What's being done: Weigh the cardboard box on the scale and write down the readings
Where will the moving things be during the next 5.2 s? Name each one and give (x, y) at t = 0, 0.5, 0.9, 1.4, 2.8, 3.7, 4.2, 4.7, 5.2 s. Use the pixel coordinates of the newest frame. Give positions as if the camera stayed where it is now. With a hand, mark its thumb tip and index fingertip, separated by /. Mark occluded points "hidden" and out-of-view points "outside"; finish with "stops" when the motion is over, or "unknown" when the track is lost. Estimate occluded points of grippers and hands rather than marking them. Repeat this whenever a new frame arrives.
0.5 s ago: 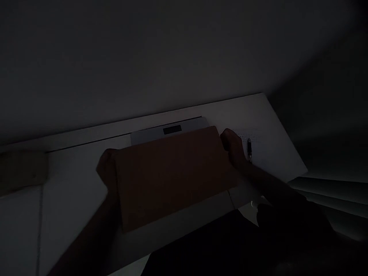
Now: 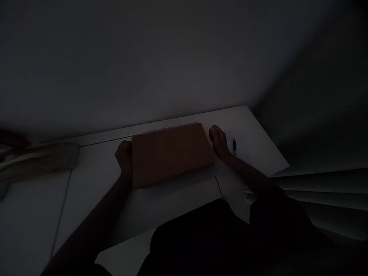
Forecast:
brown cardboard box: (171, 154) (173, 154) (174, 157) (173, 160) (40, 225) (115, 206) stops
black pen: (235, 147) (235, 147) (235, 147) (235, 147) (235, 147) (235, 147) (235, 147) (235, 153) (231, 139)
right hand: (212, 125)/(213, 136) (216, 130)/(210, 129) (215, 160)/(207, 142) (211, 161)/(204, 143) (104, 185)/(105, 167) (192, 172)/(188, 168) (234, 157)/(229, 152) (235, 149)/(233, 140) (234, 138)/(231, 134)

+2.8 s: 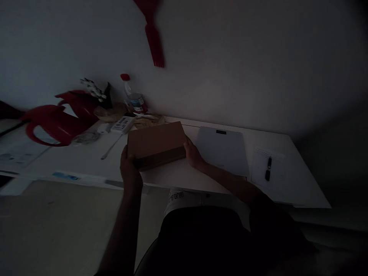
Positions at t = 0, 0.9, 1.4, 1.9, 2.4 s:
brown cardboard box: (158, 145) (204, 146) stops
black pen: (269, 169) (269, 169) (269, 169) (268, 169) (269, 153)
left hand: (133, 154)/(127, 145) (210, 160)/(214, 155) (259, 191)/(262, 190) (261, 192)/(263, 192) (262, 193)/(264, 193)
right hand: (185, 142)/(183, 134) (236, 159)/(231, 157) (268, 169)/(263, 164) (270, 165)/(270, 157) (273, 153)/(271, 149)

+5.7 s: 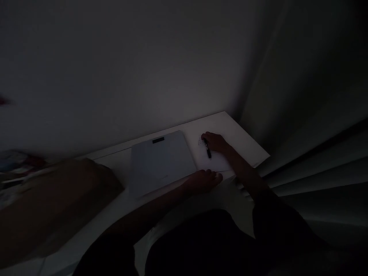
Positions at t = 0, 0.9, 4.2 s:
brown cardboard box: (60, 203) (60, 203) (152, 154)
left hand: (215, 182)/(218, 177) outside (118, 171)/(131, 163)
right hand: (209, 142)/(203, 140) (209, 138)/(204, 138) (178, 151)/(180, 142)

